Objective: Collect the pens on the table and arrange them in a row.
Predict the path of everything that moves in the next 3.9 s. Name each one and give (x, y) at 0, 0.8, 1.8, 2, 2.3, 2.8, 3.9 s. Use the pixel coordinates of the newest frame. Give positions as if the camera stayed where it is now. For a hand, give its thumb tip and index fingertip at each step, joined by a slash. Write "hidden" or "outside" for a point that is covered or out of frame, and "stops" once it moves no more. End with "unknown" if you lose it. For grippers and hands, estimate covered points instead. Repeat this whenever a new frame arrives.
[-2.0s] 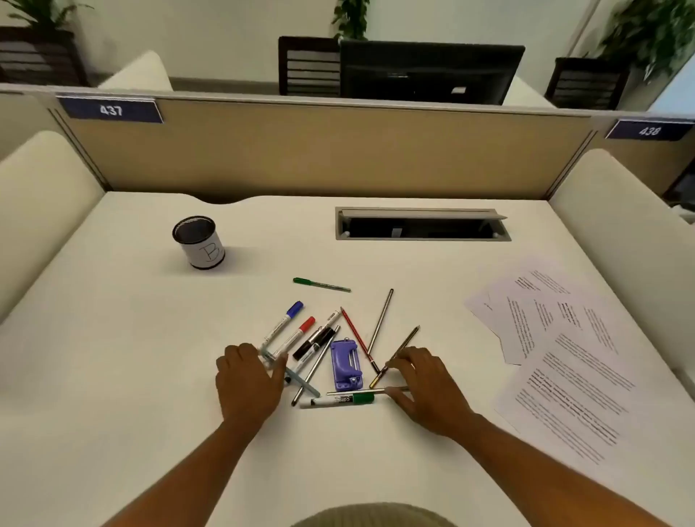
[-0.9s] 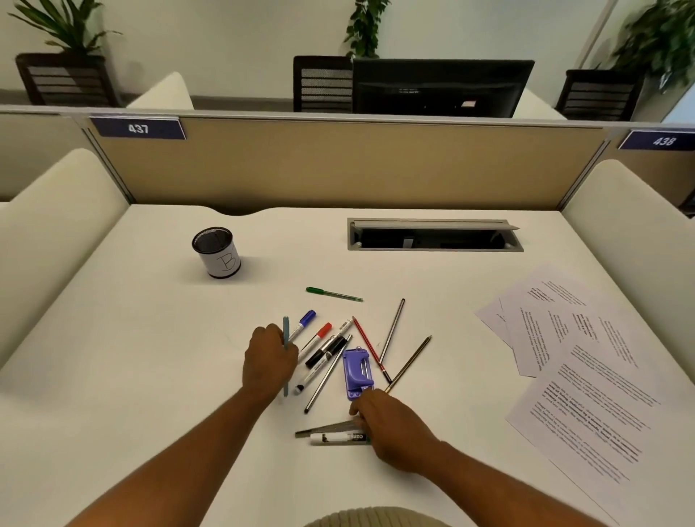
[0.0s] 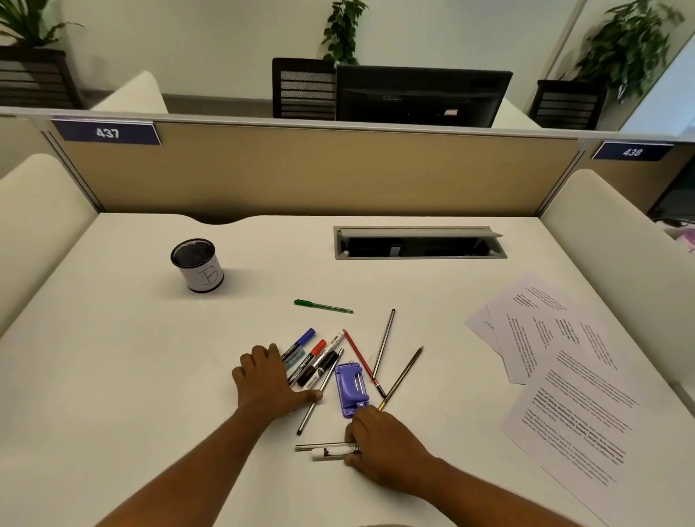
bunch of pens, markers and pencils: (313, 365) (311, 359) (317, 348) (318, 345) (318, 343) (310, 347) (276, 334)
dark pencil with gold end: (401, 377) (401, 379) (388, 365) hidden hidden hidden (395, 365)
left hand: (324, 391)/(273, 354) (297, 377)/(287, 369) (321, 366)/(296, 348) (318, 362)/(300, 351) (315, 365)/(301, 354) (301, 368)/(297, 360) (293, 331)/(278, 346)
right hand: (341, 458)/(345, 439) (392, 396)/(393, 385) (364, 353)/(388, 344) (366, 356)/(379, 348) (382, 357)/(382, 348) (397, 371)/(399, 364) (372, 326)/(383, 335)

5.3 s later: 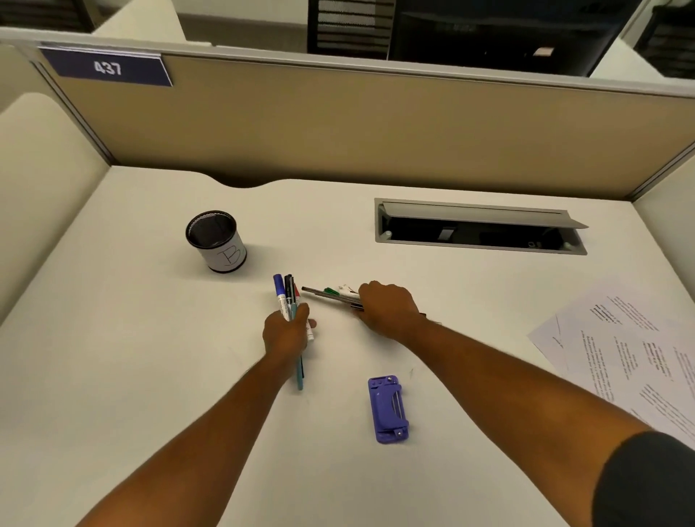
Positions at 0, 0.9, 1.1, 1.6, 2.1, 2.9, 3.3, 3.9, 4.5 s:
bunch of pens, markers and pencils: (293, 313) (339, 360) (332, 375) (298, 385) (286, 367) (284, 356) (263, 357) (251, 379) (277, 377)
red pencil: hidden (318, 393) hidden hidden hidden hidden hidden hidden (310, 449)
dark pencil with gold end: hidden hidden (356, 449) (329, 473) (340, 491) (359, 523) (359, 523) outside (282, 427)
left hand: (304, 305)/(305, 312) (338, 342)/(347, 338) (331, 360)/(337, 355) (297, 368)/(320, 373) (305, 357)/(301, 349) (302, 350)/(292, 345) (278, 340)/(266, 337) (260, 354)/(253, 352) (279, 339)/(285, 345)
right hand: (356, 307)/(367, 296) (340, 334)/(337, 345) (335, 351)/(333, 359) (288, 376)/(296, 363) (284, 386)/(295, 360) (274, 385)/(303, 354) (281, 383)/(306, 362) (336, 471)/(351, 449) (277, 350)/(278, 340)

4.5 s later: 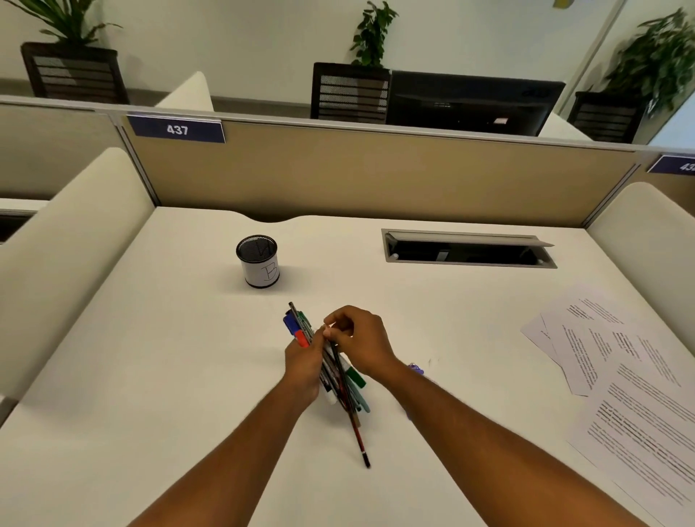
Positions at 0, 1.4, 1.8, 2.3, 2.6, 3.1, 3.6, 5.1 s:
bunch of pens, markers and pencils: (324, 359) (294, 381) (290, 395) (284, 377) (305, 373) (311, 363) (307, 346) (307, 342)
red pencil: (354, 422) (357, 514) (381, 505) (364, 378) (335, 389) hidden hidden hidden
dark pencil with gold end: (343, 380) (322, 394) (330, 402) (318, 396) hidden hidden hidden hidden
left hand: (323, 328)/(326, 336) (305, 351)/(299, 356) (303, 362)/(294, 368) (297, 347)/(287, 352) (313, 341)/(306, 349) (319, 338)/(308, 344) (323, 329)/(310, 327) (326, 331)/(314, 332)
right hand: (326, 332)/(326, 324) (332, 507)/(358, 485) (347, 468)/(357, 464) (336, 338)/(339, 342) (318, 353)/(321, 355) (323, 353)/(320, 344) (318, 394)/(329, 367) (299, 361)/(298, 350)

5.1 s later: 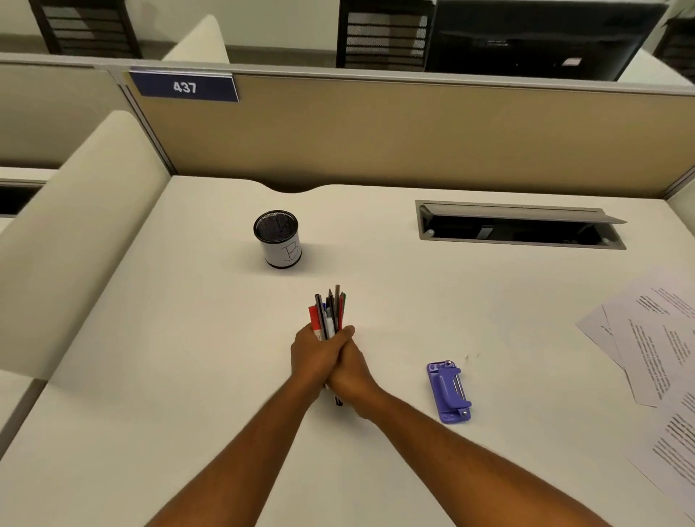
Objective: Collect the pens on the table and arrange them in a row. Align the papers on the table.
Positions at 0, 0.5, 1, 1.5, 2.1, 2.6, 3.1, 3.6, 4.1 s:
bunch of pens, markers and pencils: (329, 339) (263, 333) (258, 336) (262, 338) (262, 339) (261, 337) (258, 334) stops
stack of printed papers: (654, 364) (654, 364) (654, 364) (654, 364) (654, 364) (654, 364) (654, 364) (654, 364) outside
left hand: (350, 325)/(337, 323) (245, 328)/(253, 327) (246, 327)/(244, 310) (245, 327)/(240, 315) (244, 333)/(224, 318) (247, 335)/(229, 319) (278, 338)/(261, 316) (401, 329)/(386, 303) (518, 354)/(500, 325)
right hand: (321, 354)/(320, 341) (244, 338)/(255, 333) (249, 337)/(266, 329) (271, 347)/(283, 330) (278, 346)/(288, 328) (281, 348)/(296, 327) (341, 332)/(349, 315) (539, 342)/(538, 331) (645, 385)/(668, 372)

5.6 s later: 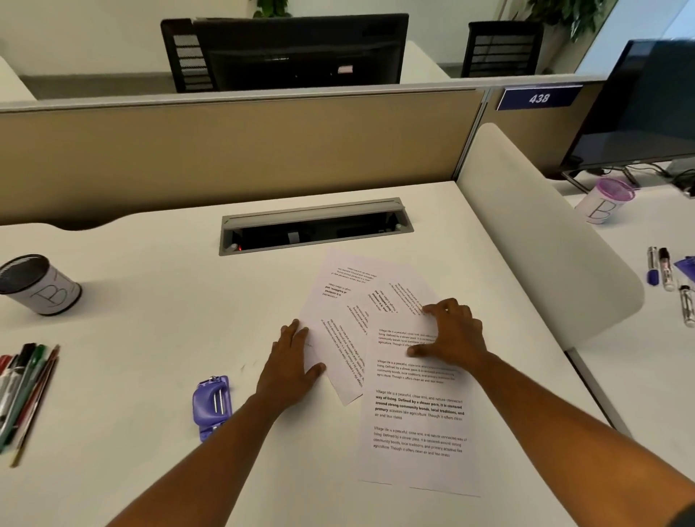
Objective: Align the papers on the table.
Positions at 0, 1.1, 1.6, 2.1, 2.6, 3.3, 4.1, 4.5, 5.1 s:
stack of printed papers: (396, 359) (386, 334) (377, 335) (386, 341) (407, 345) (390, 361) (374, 350) (343, 329) (359, 295)
left hand: (322, 362)/(303, 327) (321, 361)/(317, 320) (319, 358)/(299, 317) (317, 362)/(305, 318) (306, 364)/(316, 321) (308, 352)/(296, 321) (287, 330)/(271, 319) (303, 313)/(302, 303) (311, 279)/(306, 265)
right hand: (405, 353)/(424, 312) (370, 316)/(362, 314) (344, 338)/(347, 287) (365, 353)/(365, 306) (409, 323)/(396, 299) (372, 335)/(375, 309) (382, 306)/(385, 297) (385, 294)/(381, 290) (385, 276)/(399, 254)

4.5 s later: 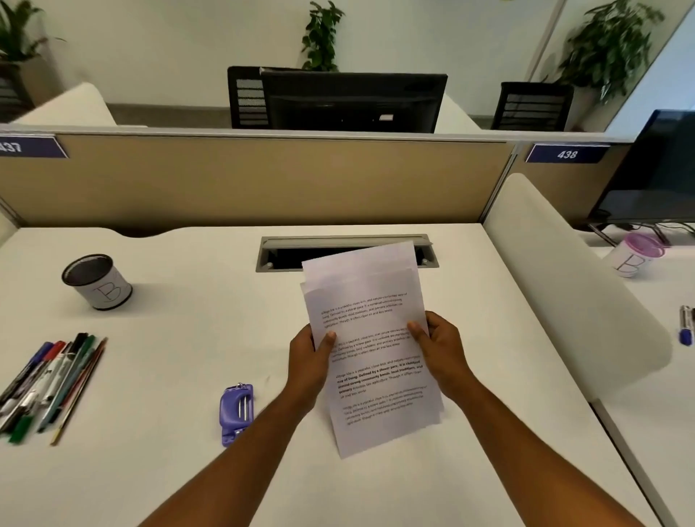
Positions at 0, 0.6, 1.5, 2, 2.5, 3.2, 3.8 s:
stack of printed papers: (371, 348) (389, 316) (399, 297) (380, 328) (388, 319) (399, 331) (365, 297)
left hand: (333, 330)/(332, 322) (347, 298)/(343, 285) (329, 319)/(301, 319) (316, 317)/(315, 310) (324, 320)/(319, 311) (318, 334)/(298, 322) (327, 316)/(332, 306)
right hand: (411, 321)/(407, 318) (414, 303)/(428, 284) (419, 315)/(416, 310) (457, 313)/(445, 310) (435, 325)/(448, 310) (432, 340)/(436, 334) (429, 333)/(433, 321)

